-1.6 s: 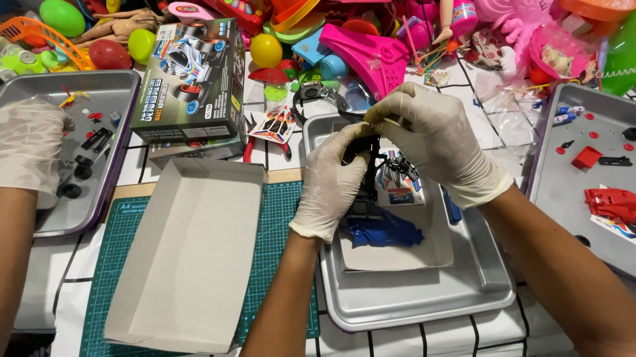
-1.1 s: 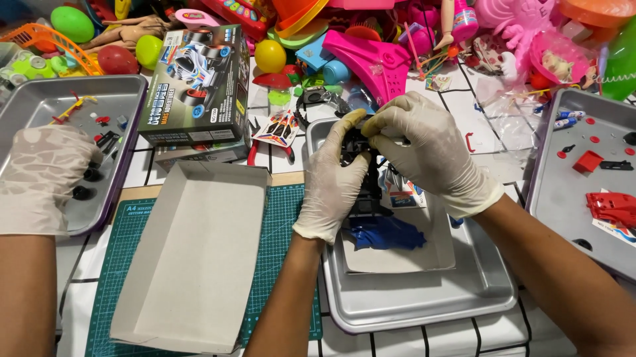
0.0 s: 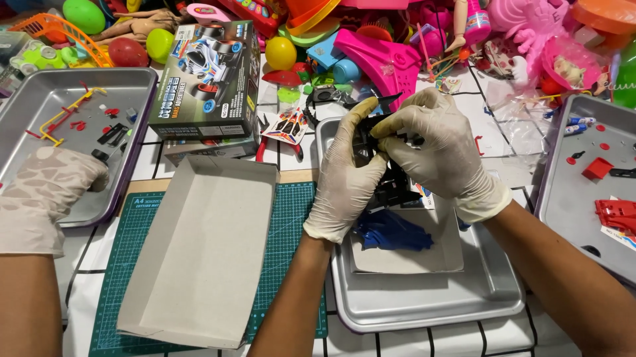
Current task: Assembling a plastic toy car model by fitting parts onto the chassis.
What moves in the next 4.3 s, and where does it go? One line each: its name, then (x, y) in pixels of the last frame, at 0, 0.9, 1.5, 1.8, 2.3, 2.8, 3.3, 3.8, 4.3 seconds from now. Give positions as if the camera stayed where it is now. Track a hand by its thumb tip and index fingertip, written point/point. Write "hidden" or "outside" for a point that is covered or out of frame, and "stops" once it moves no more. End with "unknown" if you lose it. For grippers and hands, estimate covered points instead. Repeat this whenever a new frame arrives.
black toy car chassis: (383, 159) (382, 162) (380, 164) (380, 165) (380, 163) (376, 164) (354, 148) (355, 149) (349, 148)
left hand: (382, 147)/(369, 98) (376, 153)/(370, 99) (376, 149)/(372, 102) (373, 151)/(372, 102) (376, 151)/(371, 102) (376, 150)/(370, 105) (354, 139)/(338, 98) (358, 146)/(341, 97) (353, 144)/(333, 88)
right hand: (385, 133)/(378, 132) (395, 112)/(379, 116) (395, 121)/(372, 126) (395, 118)/(378, 120) (400, 117)/(379, 119) (405, 130)/(375, 138) (410, 145)/(409, 138) (410, 164)/(414, 158) (410, 156)/(390, 144)

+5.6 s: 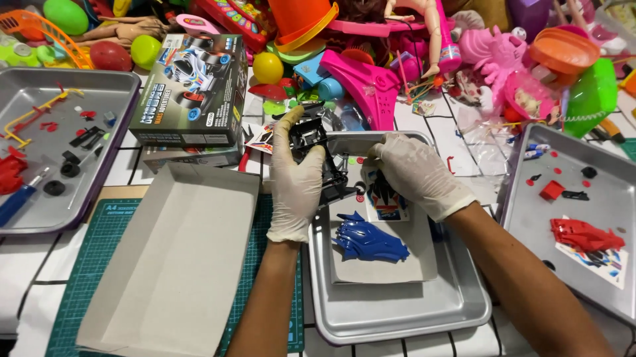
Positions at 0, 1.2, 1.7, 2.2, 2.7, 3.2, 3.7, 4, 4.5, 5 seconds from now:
black toy car chassis: (318, 155) (316, 159) (305, 154) (313, 155) (326, 159) (332, 153) (334, 150) (337, 157) hidden hidden
small silver motor: hidden hidden hidden hidden hidden hidden hidden (386, 135) (366, 133) (367, 136)
left hand: (318, 147)/(300, 105) (308, 161)/(287, 113) (301, 156)/(269, 99) (313, 161)/(286, 100) (324, 167)/(284, 90) (324, 155)/(320, 124) (321, 152)/(319, 126) (319, 141)/(315, 110) (371, 147)/(342, 114) (367, 144)/(343, 99)
right hand: (381, 161)/(377, 159) (370, 161)/(354, 143) (338, 168)/(335, 158) (346, 165)/(337, 155) (357, 161)/(357, 146) (372, 155)/(369, 145) (376, 156)/(372, 147) (374, 148)/(369, 136) (366, 121)/(360, 114) (364, 129)/(358, 120)

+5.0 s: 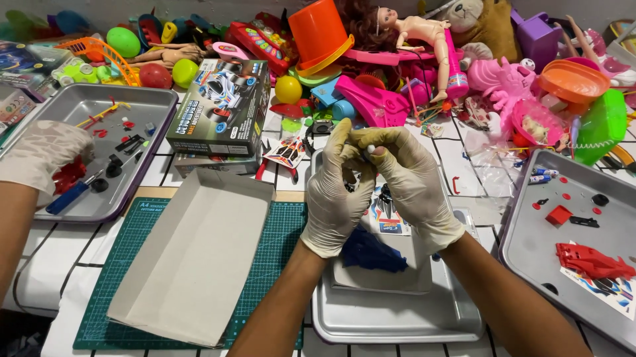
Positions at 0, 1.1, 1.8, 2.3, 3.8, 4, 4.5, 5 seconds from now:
small silver motor: (365, 152) hidden hidden hidden (376, 179) (384, 175) stops
left hand: (365, 159)/(343, 119) (357, 153)/(360, 151) (352, 154)/(357, 153) (378, 170)/(381, 167) (399, 182)/(394, 166) (394, 182)/(389, 168) (385, 177)/(392, 157) (387, 178)/(389, 154)
right hand: (362, 146)/(359, 138) (410, 207)/(399, 200) (386, 230)/(378, 224) (413, 233)/(412, 221) (390, 180)/(389, 161) (400, 174)/(393, 160) (395, 178)/(397, 165) (399, 181)/(398, 169)

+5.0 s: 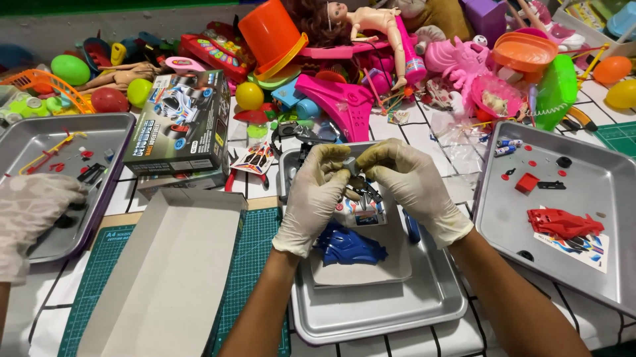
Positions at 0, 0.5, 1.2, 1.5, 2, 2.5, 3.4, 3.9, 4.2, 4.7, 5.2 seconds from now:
left hand: (350, 171)/(349, 147) (357, 174)/(352, 152) (342, 177)/(355, 153) (345, 173)/(360, 155) (349, 169)/(357, 156) (353, 170)/(358, 157) (356, 173)/(356, 157) (355, 172)/(357, 154) (353, 172)/(356, 155) stops
right hand: (364, 172)/(361, 161) (357, 174)/(360, 162) (363, 168)/(366, 149) (362, 166)/(368, 149) (360, 169)/(365, 155) (357, 166)/(365, 152) (357, 165)/(364, 151) (354, 167)/(361, 149) (352, 166)/(359, 151) (358, 165)/(366, 153) (362, 166)/(364, 161)

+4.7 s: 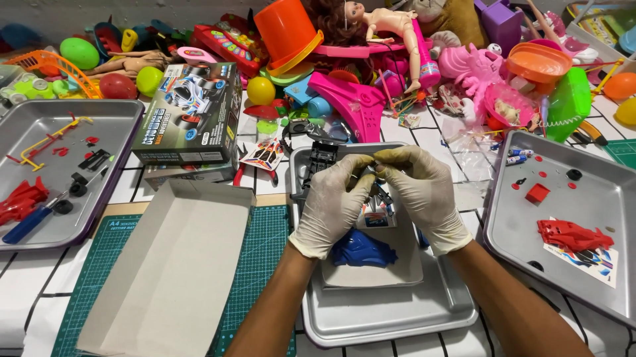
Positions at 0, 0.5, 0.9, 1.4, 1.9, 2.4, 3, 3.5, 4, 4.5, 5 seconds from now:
small silver motor: (369, 169) (370, 171) (367, 170) (367, 171) (368, 172) (375, 163) (384, 175) stops
left hand: (373, 175)/(372, 160) (368, 173)/(371, 161) (365, 173)/(369, 162) (367, 175)/(372, 167) (369, 174)/(374, 168) (371, 171)/(370, 155) (379, 176)/(381, 156) (383, 180)/(383, 159) stops
right hand: (372, 167)/(381, 155) (376, 167)/(380, 162) (377, 166)/(378, 164) (371, 168)/(375, 165) (373, 167)/(380, 167) (373, 166)/(383, 142) (393, 163)/(358, 177) (392, 168)/(362, 179) (393, 171)/(365, 176) (395, 168)/(365, 178) (391, 165)/(362, 176)

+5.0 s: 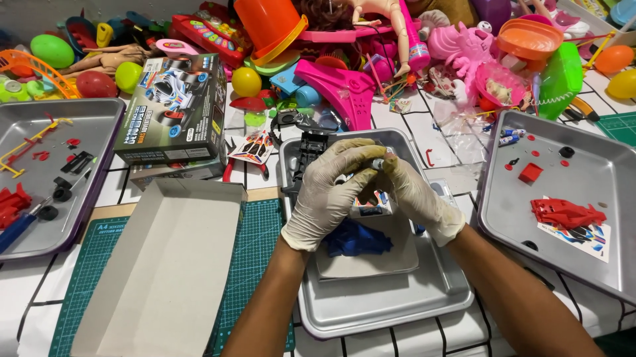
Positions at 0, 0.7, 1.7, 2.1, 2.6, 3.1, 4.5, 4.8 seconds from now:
black toy car chassis: (307, 161) (307, 161) (307, 161) (307, 161) (307, 161) (313, 164) (347, 158) (354, 160)
small silver motor: (378, 164) (377, 166) (375, 162) (377, 164) (374, 157) (375, 153) (376, 149) (370, 148)
left hand: (378, 169)/(378, 148) (377, 168)/(376, 143) (374, 162)/(368, 128) (373, 160)/(367, 124) (367, 157)/(358, 115) (306, 154)/(286, 162) (329, 157)/(323, 168) (338, 160)/(327, 169)
right hand: (382, 152)/(354, 164) (385, 159)/(359, 166) (383, 156)/(358, 168) (384, 157)/(359, 169) (377, 155)/(362, 145) (377, 141)/(365, 157) (375, 142)/(370, 145) (373, 140)/(371, 148)

